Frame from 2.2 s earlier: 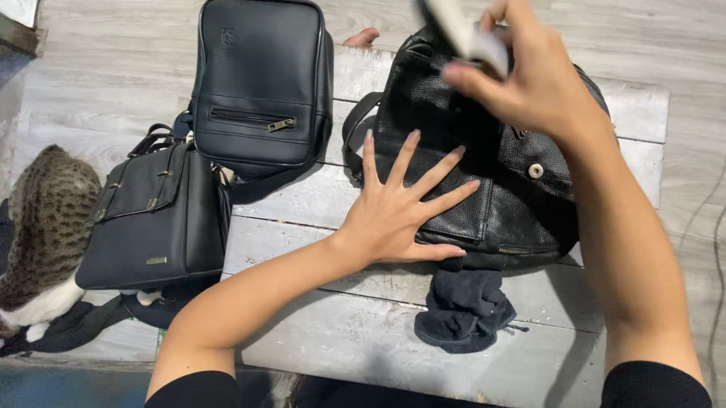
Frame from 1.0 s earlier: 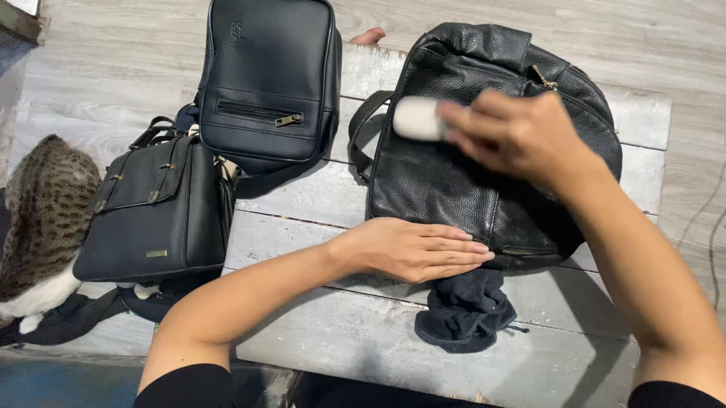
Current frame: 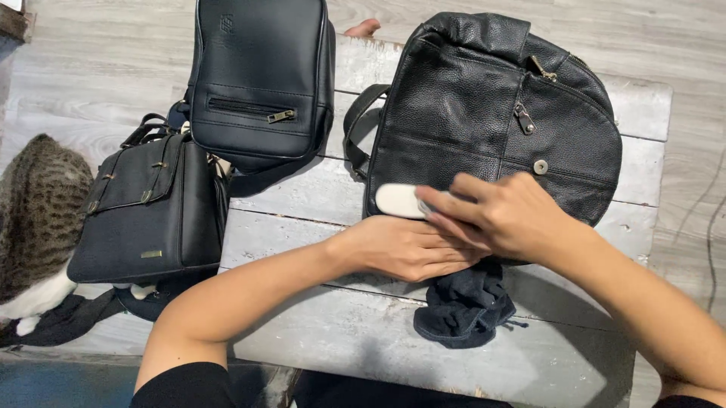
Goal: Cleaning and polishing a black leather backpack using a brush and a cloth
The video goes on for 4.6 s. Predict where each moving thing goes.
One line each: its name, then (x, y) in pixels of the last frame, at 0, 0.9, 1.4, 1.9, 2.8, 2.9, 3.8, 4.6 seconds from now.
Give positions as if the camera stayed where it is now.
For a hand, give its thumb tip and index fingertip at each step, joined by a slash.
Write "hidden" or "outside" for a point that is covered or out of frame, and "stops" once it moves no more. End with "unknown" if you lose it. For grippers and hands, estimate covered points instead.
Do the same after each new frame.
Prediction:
white brush with gray handle: (428, 203) (425, 156) (419, 186) (479, 76) (441, 121) (462, 70) (472, 51) (461, 72)
right hand: (438, 217)/(421, 199) (431, 164)/(414, 149) (424, 198)/(408, 176) (482, 90)/(479, 59) (448, 134)/(436, 107) (464, 81)/(462, 57) (470, 61)/(475, 30) (460, 81)/(461, 58)

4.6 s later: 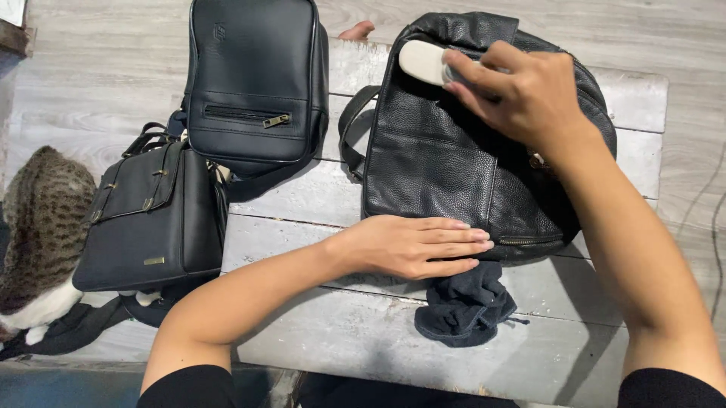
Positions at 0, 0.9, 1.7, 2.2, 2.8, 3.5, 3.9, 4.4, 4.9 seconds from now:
white brush with gray handle: (450, 71) (534, 197) (634, 178) (625, 192) stops
dark navy cloth: (465, 305) (465, 305) (465, 305) (465, 305) (516, 310) (397, 198) (420, 67) (399, 194) (425, 30)
left hand: (449, 260)/(476, 262) (452, 261)/(479, 265) (455, 252)/(489, 243) (454, 256)/(484, 244) (455, 273)/(481, 262) (450, 270)/(480, 263) (448, 261)/(477, 261) (444, 258)/(470, 263) (448, 258)/(476, 261)
right hand: (450, 80)/(450, 58) (541, 208)/(529, 166) (618, 196)/(639, 161) (451, 369)/(443, 321) (556, 307)/(558, 273) (410, 203)/(383, 203) (457, 88)/(410, 60) (427, 193)/(387, 187) (437, 41)/(425, 16)

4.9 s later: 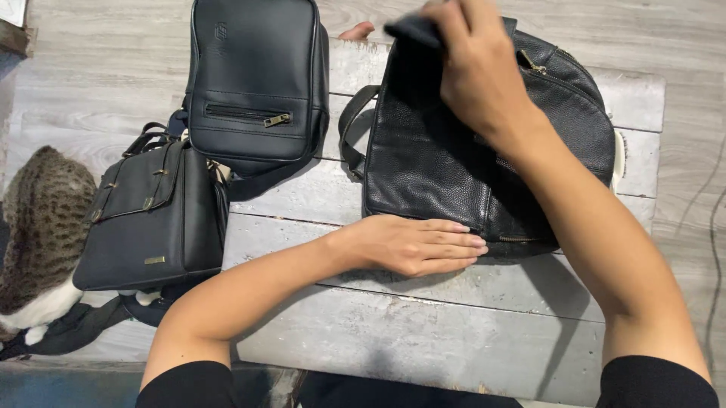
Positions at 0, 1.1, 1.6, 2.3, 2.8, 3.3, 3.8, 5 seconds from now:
black pebbled leather backpack: (487, 136) (487, 136) (487, 136) (487, 136) (490, 139) (483, 140) (446, 157) (430, 198)
white brush with gray handle: (618, 170) (618, 170) (618, 170) (618, 170) (649, 194) (663, 150) (624, 192) outside
dark navy cloth: (422, 31) (436, 162) (501, 319) (471, 312) (471, 312) (471, 312) (471, 312) (636, 183)
left hand: (446, 256)/(474, 259) (451, 268)/(480, 267) (441, 198)/(453, 169) (425, 173)/(429, 175) (409, 161)/(397, 143) (410, 168)/(409, 119) (380, 128)/(375, 102) (366, 195)/(376, 143)
right hand: (434, 42)/(422, 16) (455, 160)/(419, 164) (520, 327)/(492, 300) (621, 203)/(633, 215) (608, 219)/(634, 228) (600, 155)/(619, 174) (564, 208)/(587, 221) (652, 158)/(684, 161)

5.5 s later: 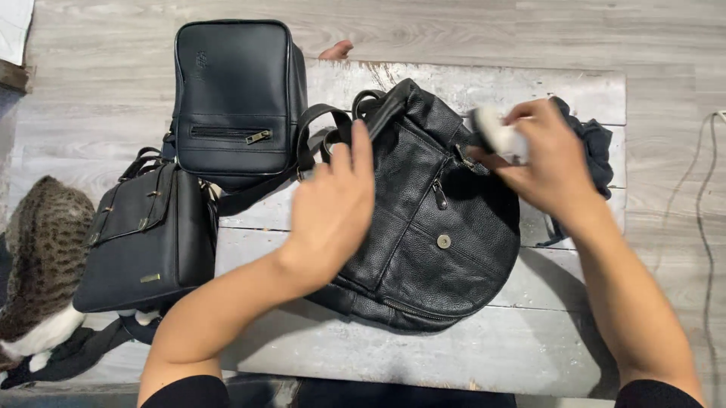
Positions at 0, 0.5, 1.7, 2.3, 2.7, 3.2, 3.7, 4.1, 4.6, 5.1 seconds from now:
black pebbled leather backpack: (403, 210) (396, 208) (384, 202) stops
white brush with gray handle: (506, 139) (525, 166) (487, 104) (475, 127) (473, 166) (477, 205) (473, 155) (490, 155) (499, 195) (500, 186)
left hand: (350, 172)/(357, 122) (382, 130)/(388, 91) (443, 86)/(420, 98) (441, 86)/(416, 102) (442, 89)/(416, 101) (449, 93)/(433, 93) (450, 94)/(439, 91) stops
right hand: (472, 158)/(503, 137) (498, 188)/(515, 203) (488, 121)/(488, 87) (470, 143)/(484, 105) (470, 182)/(482, 144) (475, 223)/(482, 187) (471, 173)/(483, 136) (487, 170)/(498, 135) (502, 209)/(508, 176) (499, 200)/(506, 169)

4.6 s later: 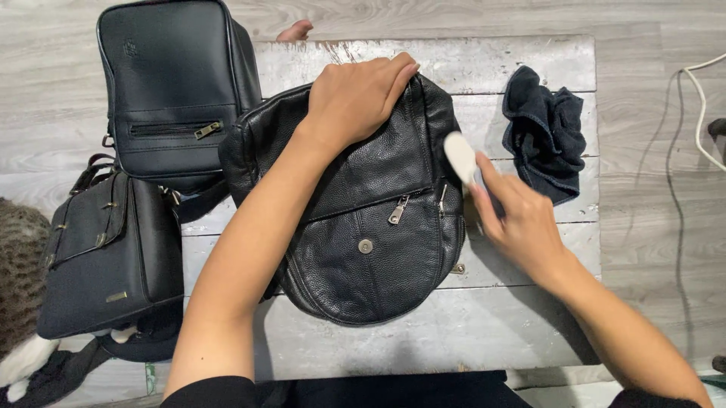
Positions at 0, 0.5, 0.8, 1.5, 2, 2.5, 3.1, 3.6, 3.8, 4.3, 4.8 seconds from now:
white brush with gray handle: (470, 178) (471, 168) (465, 116) (453, 108) (455, 142) (453, 192) (468, 169) (457, 115) (464, 189) (438, 124) (429, 97)
left hand: (414, 72)/(401, 70) (412, 72)/(401, 71) (413, 72)/(402, 69) (414, 72)/(404, 70) (411, 70)/(391, 75) (403, 64)/(387, 73) (402, 63)/(384, 76) (404, 63)/(385, 75) (404, 65)/(387, 75) (401, 64)/(385, 75) (398, 67)/(381, 77)
right hand: (476, 190)/(479, 155) (472, 181)/(476, 148) (469, 126)/(468, 96) (454, 123)/(459, 87) (458, 157)/(464, 119) (453, 211)/(457, 169) (472, 184)/(475, 148) (457, 134)/(464, 95) (465, 203)/(468, 167) (443, 142)/(447, 99) (425, 112)/(442, 70)

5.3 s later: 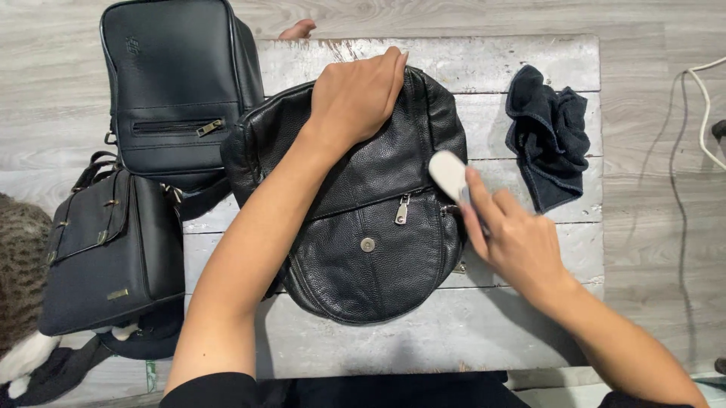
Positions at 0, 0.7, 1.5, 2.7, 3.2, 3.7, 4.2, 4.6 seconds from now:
white brush with gray handle: (462, 194) (478, 168) (466, 180) (472, 166) (467, 122) (467, 133) (475, 157) (438, 90)
right hand: (461, 209)/(469, 168) (479, 183)/(485, 145) (468, 196)/(475, 153) (472, 185)/(479, 145) (468, 138)/(473, 103) (469, 148)/(472, 114) (476, 170)/(480, 137) (437, 104)/(445, 63)

